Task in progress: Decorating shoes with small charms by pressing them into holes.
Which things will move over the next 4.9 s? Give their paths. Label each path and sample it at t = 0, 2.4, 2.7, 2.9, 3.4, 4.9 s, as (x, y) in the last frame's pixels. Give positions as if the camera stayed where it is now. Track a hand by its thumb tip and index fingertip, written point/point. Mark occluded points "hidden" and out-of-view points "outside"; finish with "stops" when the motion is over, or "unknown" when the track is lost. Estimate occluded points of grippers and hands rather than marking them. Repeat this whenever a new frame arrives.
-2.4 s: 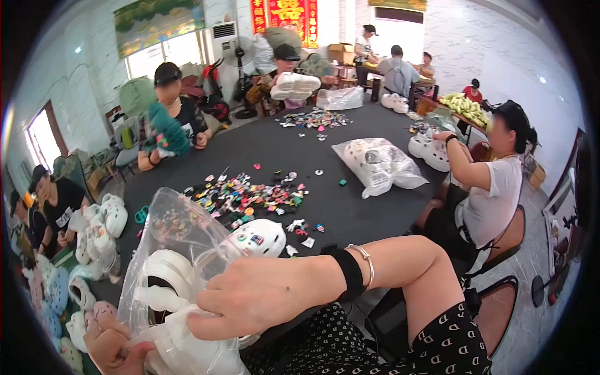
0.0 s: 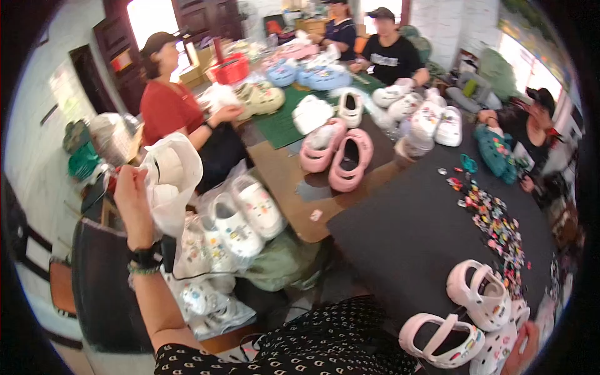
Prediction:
plastic bag of white clogs with charms: (234, 223) (246, 217) (243, 206) (252, 174) (445, 342) hidden
left hand: (143, 174)/(141, 177) (245, 186)/(237, 188) (223, 178)/(224, 182) (215, 169)/(214, 173) (410, 335)/(422, 333) (360, 209)/(364, 204)

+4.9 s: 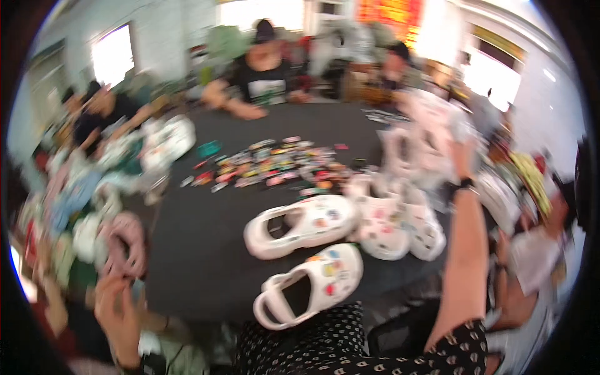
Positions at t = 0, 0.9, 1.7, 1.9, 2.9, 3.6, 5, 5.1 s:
plastic bag of white clogs with charms: (439, 127) hidden hidden hidden (461, 139) stops
plastic bag of white clogs with charms: hidden outside (106, 310) (211, 327) (448, 95) (438, 122) (427, 137) (427, 137)
white clog with sports charms: (311, 285) (311, 285) (311, 285) (311, 285) (311, 285) (311, 285) (324, 279) (322, 279)
left hand: (130, 283)/(129, 278) outside (112, 328)/(102, 315) (178, 344)/(160, 327) (176, 277)/(174, 266) (205, 279)/(205, 270) (317, 330)/(314, 299) (310, 325)/(311, 299)
right hand: (443, 150)/(452, 135) (282, 156)/(265, 133) (282, 322)/(247, 204) (268, 348)/(197, 263) (456, 126)/(464, 102) (441, 151)/(436, 138) (359, 295)/(369, 259) (354, 295)/(369, 256)

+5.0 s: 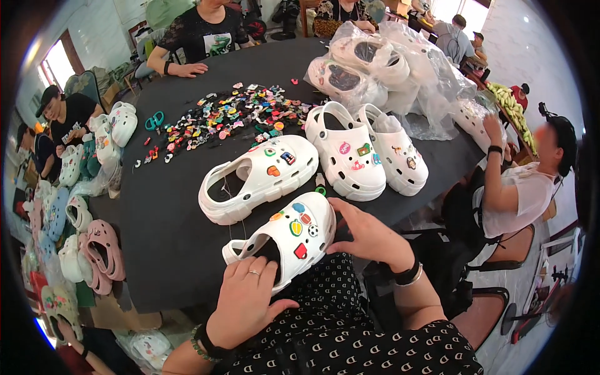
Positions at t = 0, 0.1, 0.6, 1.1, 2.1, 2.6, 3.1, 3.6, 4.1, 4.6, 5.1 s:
white clog with sports charms: (284, 240) (282, 241) (233, 231) (166, 270) stops
white clog with avocado and flag charms: (261, 177) (261, 177) (261, 177) (257, 169) (175, 218) (181, 218) stops
small yellow charm: hidden hidden hidden hidden (275, 162) (281, 163) (246, 176) (194, 198) (168, 196) (176, 196) (182, 196)
left hand: (293, 302)/(277, 269) (284, 297)/(275, 269) (203, 250)/(200, 212) (246, 181)/(231, 158) (161, 240)/(150, 237) (167, 235)/(156, 237) (173, 234)/(160, 246) (171, 233)/(161, 249) (172, 232)/(162, 249) (173, 233)/(163, 249) (166, 236)/(157, 248)
right hand: (330, 249)/(330, 204) (324, 249)/(329, 201) (290, 259)/(290, 232) (296, 251)/(293, 243) (294, 251)/(291, 243) (283, 179)/(280, 158) (288, 167)/(287, 157) (211, 194)/(201, 188) (183, 193)/(176, 190) (185, 192)/(178, 193) (193, 194)/(187, 192)

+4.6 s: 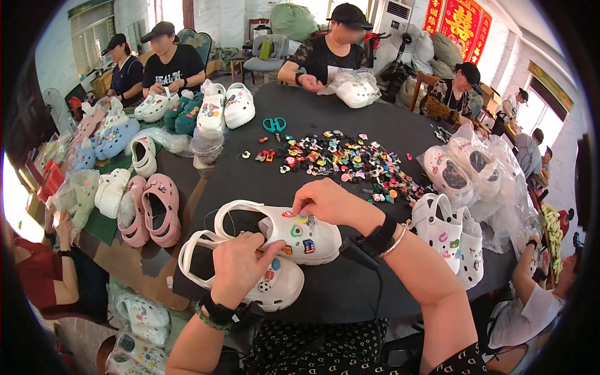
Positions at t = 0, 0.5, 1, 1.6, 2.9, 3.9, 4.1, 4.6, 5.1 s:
white clog with avocado and flag charms: (281, 232) (283, 234) (286, 231) (293, 231) stops
small yellow charm: (307, 215) (305, 216) (322, 203) (319, 224) (319, 234) (321, 219) stops
left hand: (282, 246)/(259, 253) (277, 245)/(255, 251) (290, 201)/(268, 220) (290, 218)/(279, 222) (298, 226)/(294, 224) (299, 218)/(284, 221) stops
right hand: (306, 213)/(298, 210) (310, 217)/(303, 212) (322, 201)/(317, 199) (325, 222)/(320, 216) (318, 238)/(314, 190) (325, 225)/(324, 215) (331, 216)/(325, 214) (326, 214)/(323, 209) (324, 225)/(323, 211)

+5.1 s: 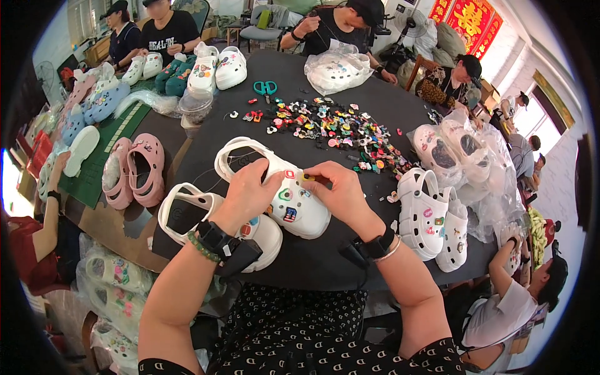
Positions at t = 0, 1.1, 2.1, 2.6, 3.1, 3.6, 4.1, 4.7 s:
white clog with avocado and flag charms: (277, 188) (278, 189) (279, 191) (280, 193) (278, 189) (276, 188) (282, 183) (259, 161)
small yellow charm: (307, 176) (308, 175) (298, 187) (294, 198) (297, 180) (295, 181) (311, 182) (311, 182)
left hand: (283, 175)/(269, 177) (282, 174)/(270, 176) (279, 180)/(272, 178) (283, 183)/(279, 179) (280, 171)/(265, 178) (277, 168)/(260, 175) (280, 166)/(272, 171) (248, 132)/(244, 130)
right hand: (307, 185)/(307, 172) (312, 178)/(306, 168) (303, 192)/(300, 185) (296, 194)/(281, 160) (308, 172)/(305, 166) (291, 189)/(292, 176) (315, 230)/(337, 197) (321, 228)/(330, 223)

